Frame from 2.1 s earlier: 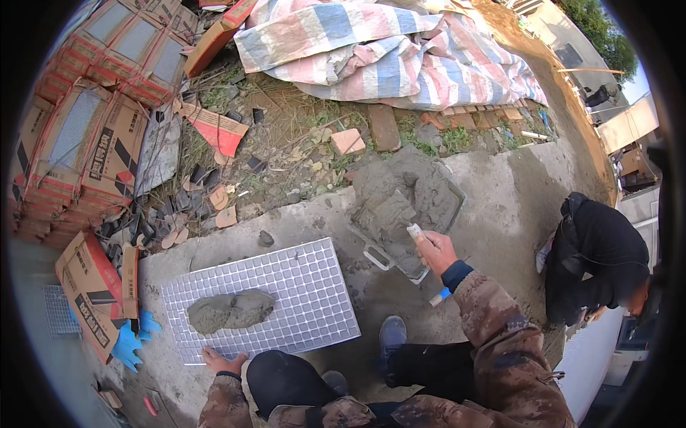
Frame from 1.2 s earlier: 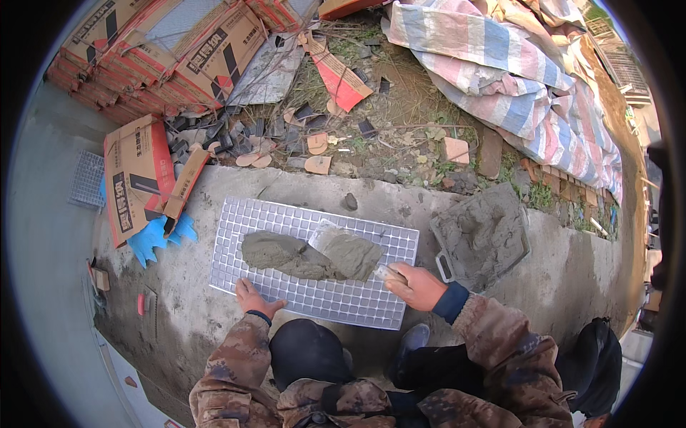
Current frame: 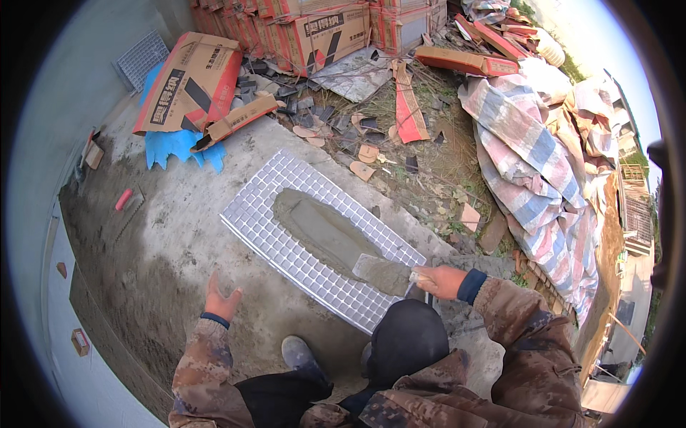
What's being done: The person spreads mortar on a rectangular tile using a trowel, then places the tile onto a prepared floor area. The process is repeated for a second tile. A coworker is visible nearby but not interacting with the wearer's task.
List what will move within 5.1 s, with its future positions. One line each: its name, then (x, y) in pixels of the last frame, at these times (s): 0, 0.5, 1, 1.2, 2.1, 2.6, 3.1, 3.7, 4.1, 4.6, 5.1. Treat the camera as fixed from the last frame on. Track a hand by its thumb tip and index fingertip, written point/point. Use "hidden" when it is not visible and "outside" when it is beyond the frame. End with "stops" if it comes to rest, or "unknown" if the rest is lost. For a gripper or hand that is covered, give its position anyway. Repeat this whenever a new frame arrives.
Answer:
wooden-handled mortar trowel: (394, 277) (336, 238) (303, 232) (305, 215) (292, 231) (272, 228) (289, 201) (305, 187) (312, 171) (316, 177) (285, 203)
left hand: (239, 290)/(214, 270) (275, 377)/(255, 349) (322, 378)/(304, 350) (319, 379)/(301, 351) (321, 383)/(303, 356) (322, 384)/(304, 356) (323, 386)/(305, 358) (322, 386)/(304, 358) (320, 386)/(302, 358) (320, 390)/(304, 361) (322, 387)/(307, 360)
right hand: (420, 282)/(413, 267) (342, 239)/(338, 240) (328, 239)/(319, 223) (329, 226)/(322, 205) (291, 237)/(289, 234) (296, 244)/(288, 223) (305, 212)/(300, 191) (319, 194)/(318, 184) (321, 179)/(325, 169) (325, 185)/(326, 184) (299, 213)/(300, 200)

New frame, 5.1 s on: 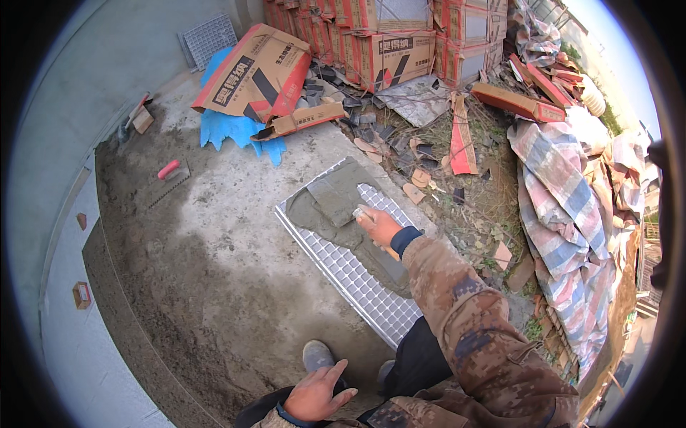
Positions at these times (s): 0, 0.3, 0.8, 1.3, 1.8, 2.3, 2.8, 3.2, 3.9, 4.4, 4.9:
wooden-handled mortar trowel: (345, 209) (324, 225) (322, 225) (341, 212) (370, 206) (384, 218) (354, 251) (377, 229) (349, 249) (389, 249) (382, 261)
left hand: (353, 392)/(343, 364) (355, 391)/(343, 361) (355, 390)/(342, 360) (357, 391)/(343, 362) (356, 391)/(343, 360) (355, 389)/(343, 359) (363, 387)/(352, 356) (364, 387)/(352, 358) (368, 384)/(359, 353) stops
right hand: (359, 220)/(359, 209) (339, 234)/(338, 220) (334, 237)/(333, 230) (353, 229)/(355, 212) (383, 232)/(385, 212) (393, 231)/(396, 215) (372, 264)/(368, 251) (394, 254)/(393, 234) (368, 264)/(366, 243) (408, 267)/(408, 247) (403, 281)/(400, 260)

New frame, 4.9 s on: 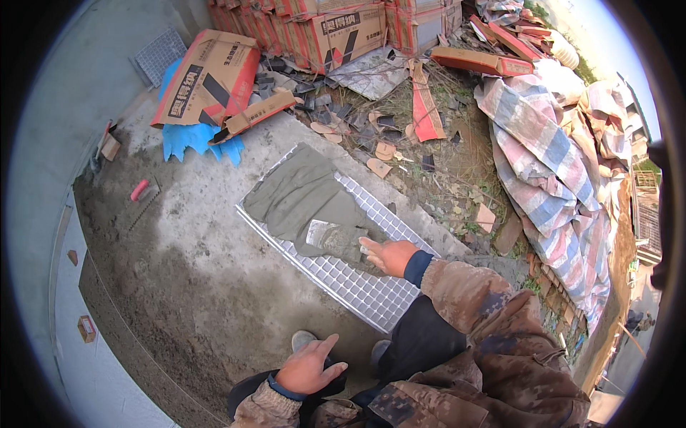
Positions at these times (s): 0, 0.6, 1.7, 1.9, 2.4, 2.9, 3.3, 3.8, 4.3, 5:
wooden-handled mortar trowel: (347, 242) (353, 254) (345, 204) (350, 199) (367, 244) (378, 262) (402, 276) (419, 283) (424, 275) (375, 279)
left hand: (344, 366)/(333, 336) (350, 366)/(341, 334) (344, 363)/(332, 333) (344, 364)/(333, 335) (344, 363)/(335, 332) (344, 360)/(335, 330) (344, 358)/(336, 329) (335, 330)/(324, 312) (323, 295)/(317, 300) (329, 293)/(324, 298)
right hand: (372, 260)/(367, 238) (377, 266)/(372, 248) (361, 225)/(360, 205) (365, 213)/(365, 196) (391, 254)/(387, 237) (404, 274)/(398, 256) (427, 283)/(417, 264) (443, 300)/(438, 282) (446, 293)/(439, 274) (398, 295)/(391, 274)

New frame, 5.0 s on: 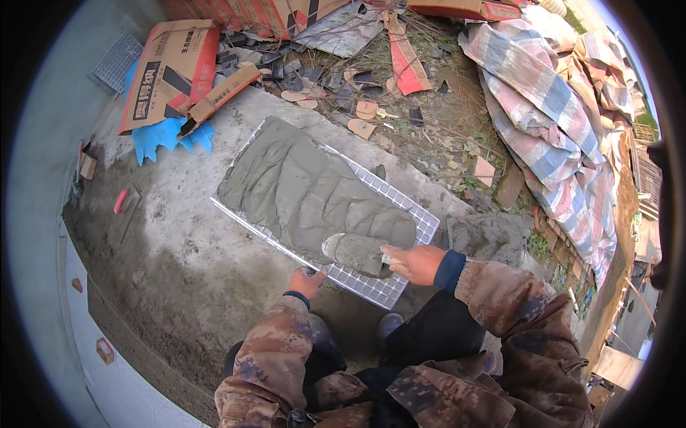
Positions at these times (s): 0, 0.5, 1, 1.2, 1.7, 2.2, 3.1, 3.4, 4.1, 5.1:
wooden-handled mortar trowel: (368, 255) (407, 276) (416, 284) (419, 284) (442, 268) (447, 280) (435, 238) (455, 230) (415, 211) (425, 199)
right hand: (395, 270)/(385, 247) (438, 283)/(424, 266) (448, 288)/(433, 275) (451, 293)/(435, 278) (458, 290)/(463, 286) (459, 308)/(464, 305) (452, 256)/(458, 261) (461, 248)/(469, 253) (431, 230)/(441, 230) (437, 208)/(441, 217)

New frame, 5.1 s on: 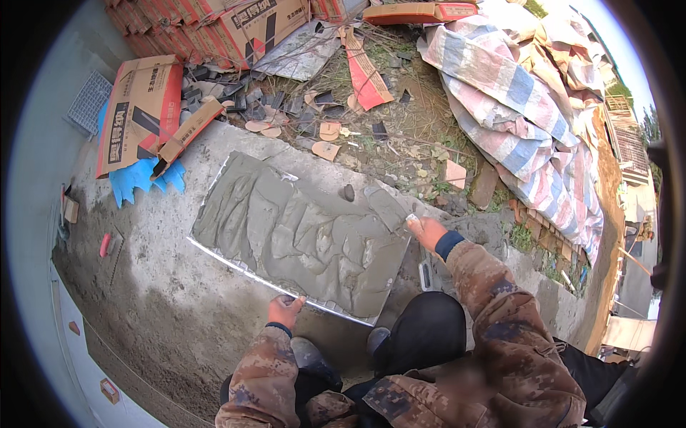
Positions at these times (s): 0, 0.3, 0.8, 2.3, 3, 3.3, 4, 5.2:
wooden-handled mortar trowel: (394, 213) (340, 227) (285, 250) (297, 190) (323, 176) (263, 195) (253, 200) (349, 186)
right hand: (407, 221)/(413, 228) (364, 233)/(376, 244) (300, 257)/(315, 268) (311, 200)/(327, 198) (336, 182)/(347, 197) (273, 202)/(291, 209) (266, 212)/(283, 206) (356, 187)/(373, 201)

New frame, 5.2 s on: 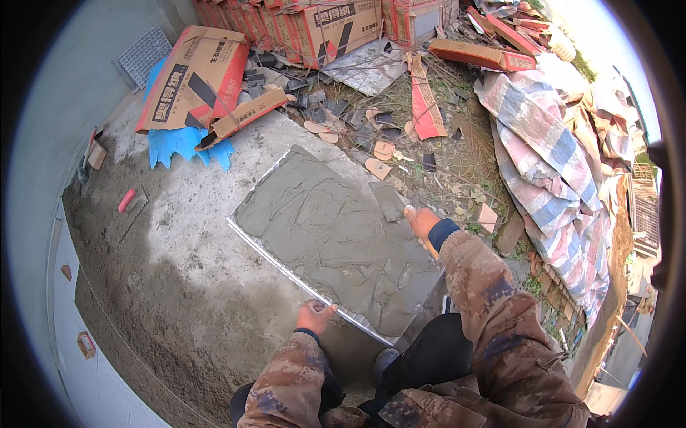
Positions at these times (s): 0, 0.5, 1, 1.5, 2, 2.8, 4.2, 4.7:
wooden-handled mortar trowel: (398, 208) (479, 281) (472, 323) (461, 325) stops
rectangular tile with grid-patterned back: (332, 242) (332, 242) (332, 242) (332, 242) (332, 242) (332, 242) (332, 242) (331, 256)
left hand: (335, 306)/(326, 307) (327, 307)/(319, 307) (325, 307)/(318, 308) (304, 343)/(294, 330) outside/(305, 424) outside (221, 196)/(215, 199) (236, 188)/(231, 194)
right hand: (405, 210)/(416, 227) (489, 291)/(490, 305) (475, 330)/(470, 343) (488, 333)/(482, 335) (462, 380)/(466, 371) outside (412, 346)/(410, 342) (406, 333)/(401, 326)

